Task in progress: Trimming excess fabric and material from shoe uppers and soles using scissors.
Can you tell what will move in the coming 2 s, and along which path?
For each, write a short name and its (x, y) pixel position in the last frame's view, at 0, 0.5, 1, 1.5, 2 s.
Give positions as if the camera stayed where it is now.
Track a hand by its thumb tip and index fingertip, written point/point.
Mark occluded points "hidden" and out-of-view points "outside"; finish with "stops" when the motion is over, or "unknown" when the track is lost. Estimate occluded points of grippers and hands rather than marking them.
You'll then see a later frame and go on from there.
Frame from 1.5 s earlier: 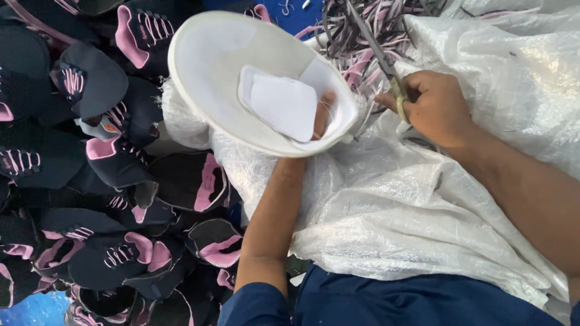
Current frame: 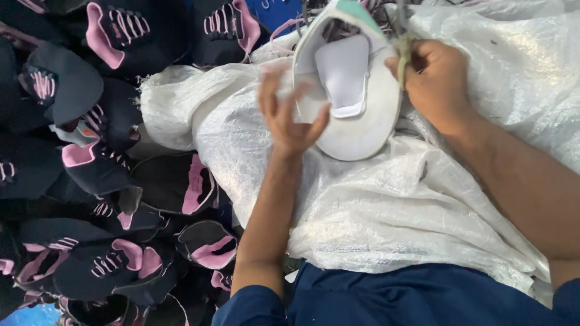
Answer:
white shoe upper with teal heel: (345, 81) (341, 88) (330, 85) stops
scissors with yellow-green handles: (402, 36) (380, 49) (389, 87) (368, 141) (368, 140)
left hand: (324, 97)/(298, 72) (353, 105)/(348, 100) (332, 81)/(328, 81) stops
right hand: (387, 61)/(394, 58) (380, 74)/(383, 66) (379, 132)/(378, 138) (390, 146)/(381, 181) (384, 151)/(381, 180)

